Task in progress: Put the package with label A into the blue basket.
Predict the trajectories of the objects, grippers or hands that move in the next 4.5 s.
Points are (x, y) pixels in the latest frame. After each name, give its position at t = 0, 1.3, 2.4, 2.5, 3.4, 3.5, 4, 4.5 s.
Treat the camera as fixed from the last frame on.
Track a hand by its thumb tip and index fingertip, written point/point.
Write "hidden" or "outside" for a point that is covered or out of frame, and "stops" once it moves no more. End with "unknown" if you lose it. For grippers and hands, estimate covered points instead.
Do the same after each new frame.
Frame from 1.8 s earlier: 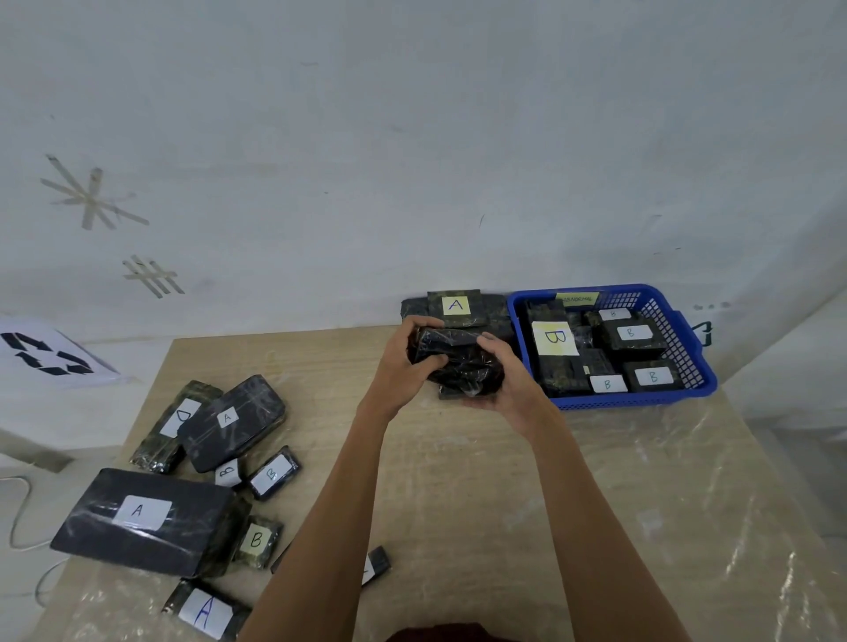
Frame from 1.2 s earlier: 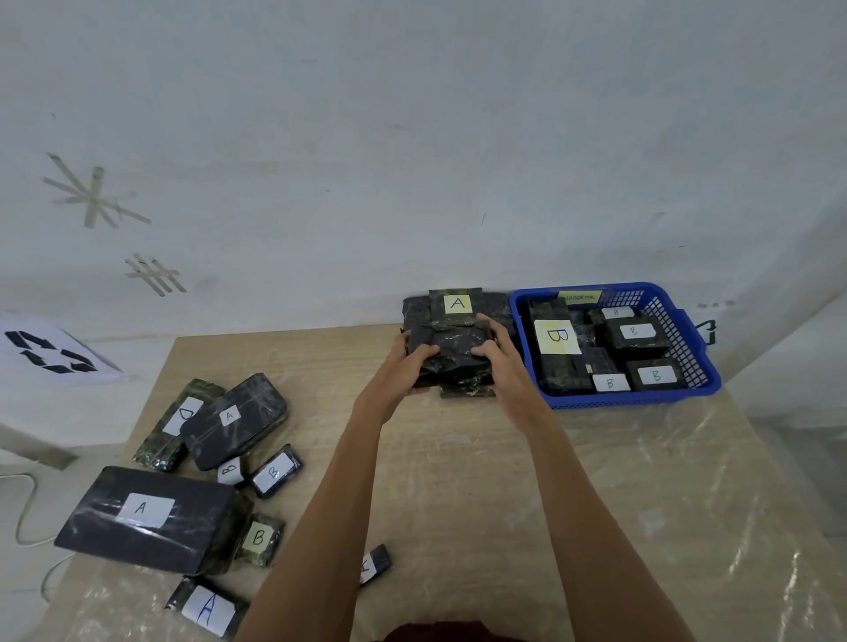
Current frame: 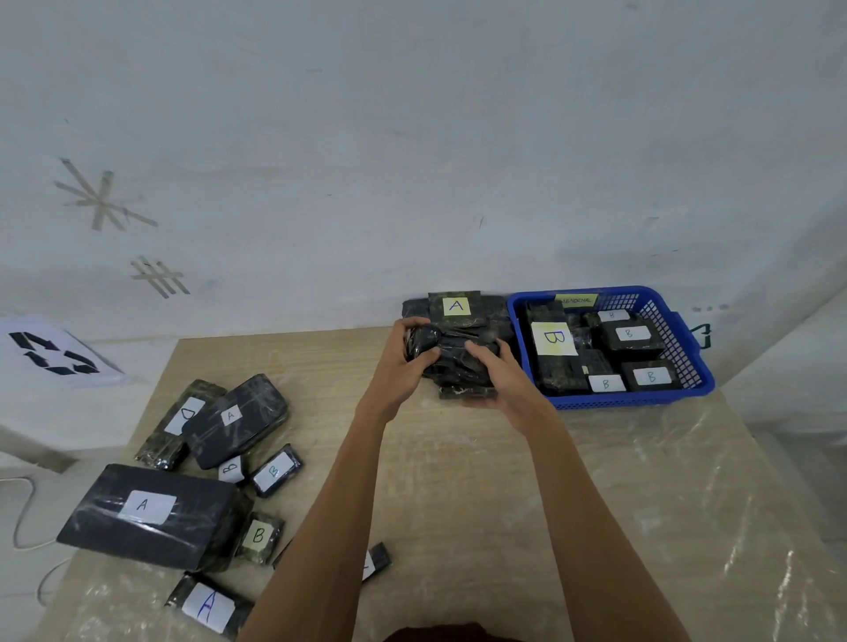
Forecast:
left hand: (436, 349)/(430, 325) (434, 343)/(426, 327) (438, 318)/(445, 314) (446, 334)/(449, 317) (445, 343)/(439, 329) (440, 344)/(436, 330) (415, 331)/(418, 334) (405, 336)/(421, 332)
right hand: (463, 341)/(479, 337) (464, 342)/(477, 327) (443, 380)/(475, 332) (443, 386)/(474, 337) (450, 385)/(470, 341) (452, 387)/(471, 338) (458, 342)/(493, 309) (467, 341)/(474, 318)

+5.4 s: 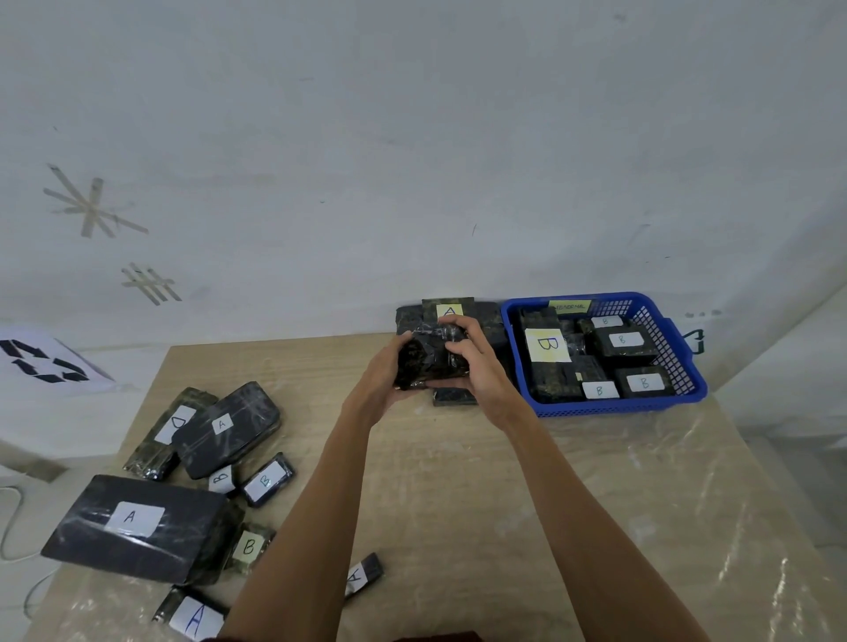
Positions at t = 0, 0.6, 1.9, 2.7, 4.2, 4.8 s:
medium black wrapped package labeled A: (431, 357) (434, 350) (525, 363) (599, 357) (652, 378) (651, 372)
left hand: (411, 334)/(427, 344) (411, 325)/(407, 341) (504, 350)/(499, 337) (528, 338)/(522, 333) (522, 382)/(509, 371) (522, 397)/(503, 376)
right hand: (452, 344)/(437, 323) (457, 338)/(455, 307) (554, 359)/(559, 351) (623, 346)/(622, 339) (668, 363)/(670, 348) (675, 369)/(686, 344)

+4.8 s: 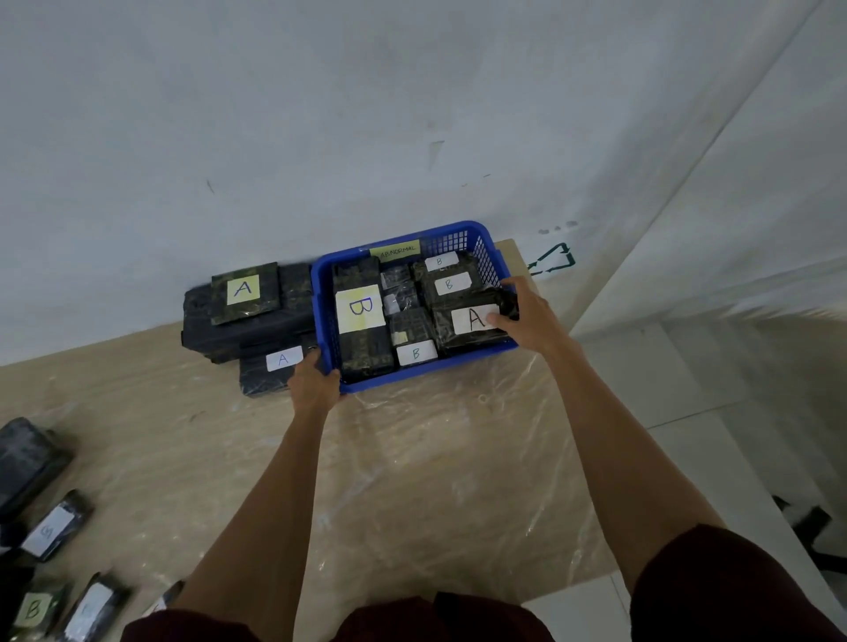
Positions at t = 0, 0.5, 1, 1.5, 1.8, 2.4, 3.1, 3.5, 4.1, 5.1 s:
small slim black package labeled A: (161, 604) (161, 604) (161, 604) (148, 614) (140, 621) (125, 633) (74, 578) outside (31, 501) (6, 504)
left hand: (335, 376)/(318, 352) (336, 378)/(317, 353) (336, 379)/(322, 355) (316, 386)/(315, 367) (196, 439)/(205, 423) (50, 640)/(72, 615) (63, 569)/(80, 550) (11, 509)/(12, 478) (49, 464)/(48, 439) (16, 451)/(33, 436)
right hand: (487, 318)/(503, 284) (498, 318)/(494, 298) (503, 305)/(493, 287) (455, 303)/(464, 280) (320, 364)/(327, 349) (154, 622)/(149, 583) (109, 565)/(107, 569) (56, 514)/(56, 504) (81, 485)/(77, 447) (61, 486)/(73, 455)

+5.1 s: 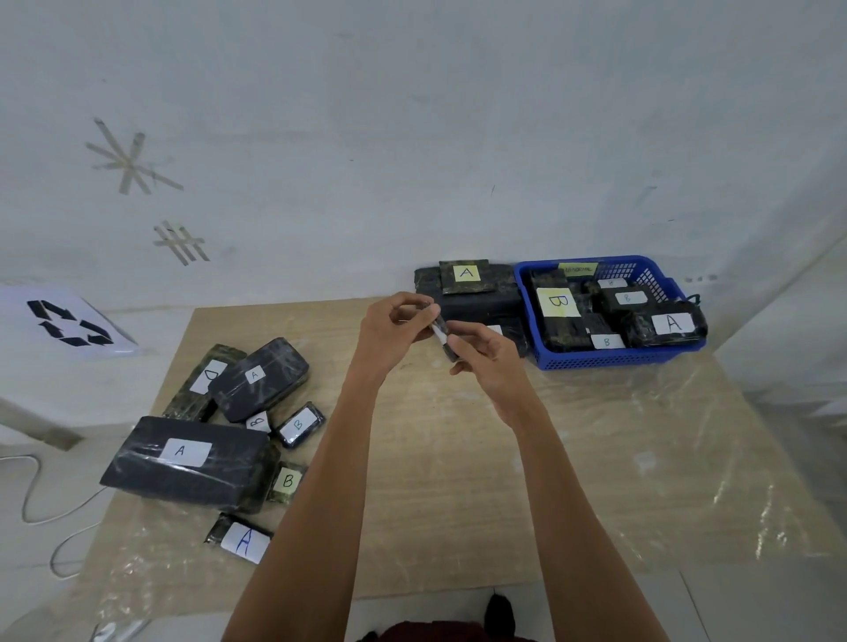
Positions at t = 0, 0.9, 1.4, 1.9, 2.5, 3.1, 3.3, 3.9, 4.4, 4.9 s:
small slim black package labeled A: (443, 334) (447, 333) (448, 331) (445, 324) (446, 325) (448, 316) (446, 316) (454, 323) (453, 327) (453, 315)
left hand: (434, 309)/(433, 306) (432, 315)/(436, 304) (436, 316)/(440, 302) (430, 312)/(439, 289) (438, 306)/(442, 296) (434, 305)/(433, 297) (428, 311)/(431, 305) (433, 318)/(435, 298) (434, 315)/(436, 300) (428, 306)/(438, 294)
right hand: (451, 340)/(446, 327) (453, 338)/(453, 327) (452, 339)/(451, 328) (462, 330)/(448, 324) (449, 335)/(451, 328) (460, 323)/(458, 318) (464, 321)/(463, 314) (459, 334)/(460, 319) (456, 335)/(461, 325) (452, 338)/(456, 309)

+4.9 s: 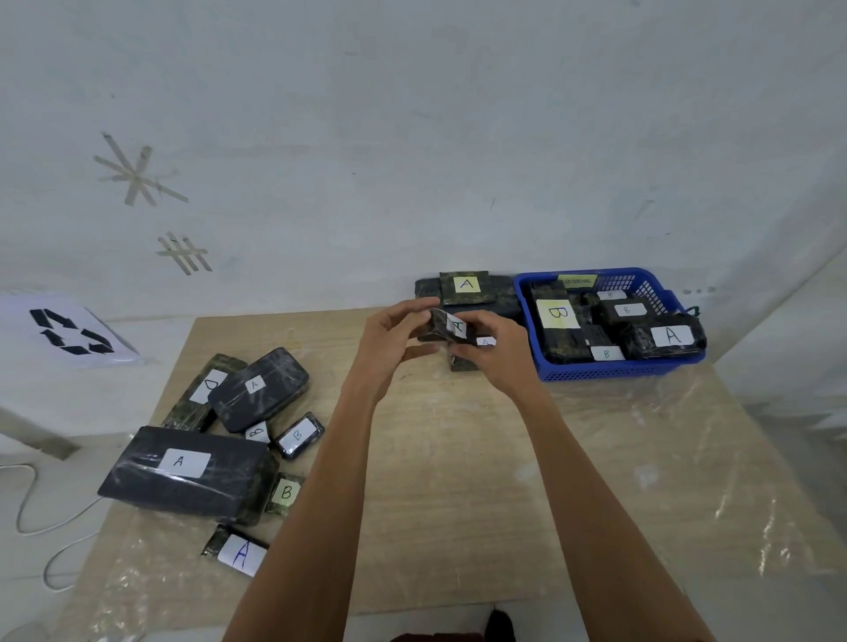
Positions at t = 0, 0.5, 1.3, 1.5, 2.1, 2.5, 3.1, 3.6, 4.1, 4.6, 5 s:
small slim black package labeled A: (453, 327) (448, 323) (445, 330) (444, 326) (455, 320) (475, 323) (538, 336) (590, 292) (576, 300) (567, 303) (573, 297)
left hand: (428, 318)/(438, 306) (433, 322)/(442, 308) (427, 337)/(427, 322) (429, 336)/(430, 321) (442, 334)/(446, 320) (456, 331)/(459, 318) (531, 317)/(526, 311) (547, 294)/(543, 291) (521, 306)/(514, 297) stops
right hand: (452, 350)/(456, 320) (449, 350)/(451, 321) (465, 329)/(456, 318) (465, 322)/(447, 312) (465, 319)/(452, 310) (489, 318)/(483, 313) (542, 346)/(543, 338) (591, 302)/(597, 298) (580, 303)/(587, 302) (574, 305)/(577, 304) (581, 298)/(583, 296)

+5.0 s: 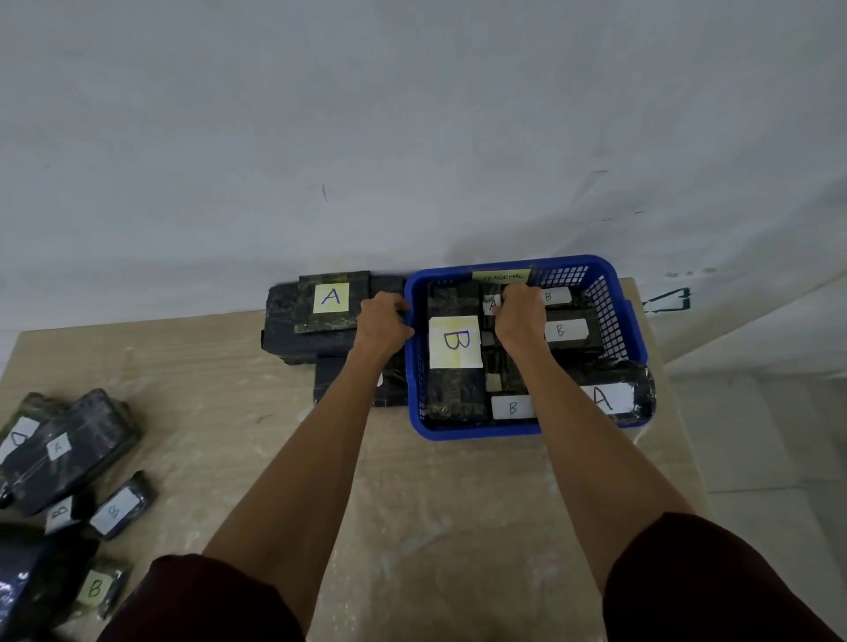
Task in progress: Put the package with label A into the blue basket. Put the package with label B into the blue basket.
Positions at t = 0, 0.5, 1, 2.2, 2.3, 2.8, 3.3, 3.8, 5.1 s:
left hand: (409, 334)/(404, 310) (286, 395)/(296, 380) (102, 563)/(123, 543) (155, 489)/(164, 459) (149, 480)/(159, 449) (68, 440)/(64, 391) (57, 448)/(42, 401) (67, 448)/(53, 403) (43, 427)/(85, 417)
right hand: (499, 309)/(504, 304) (363, 357)/(363, 366) (151, 605)/(181, 545) (157, 512)/(170, 474) (162, 509)/(169, 465) (88, 465)/(62, 409) (89, 458)/(47, 408) (81, 460)/(59, 410) (101, 423)/(79, 420)

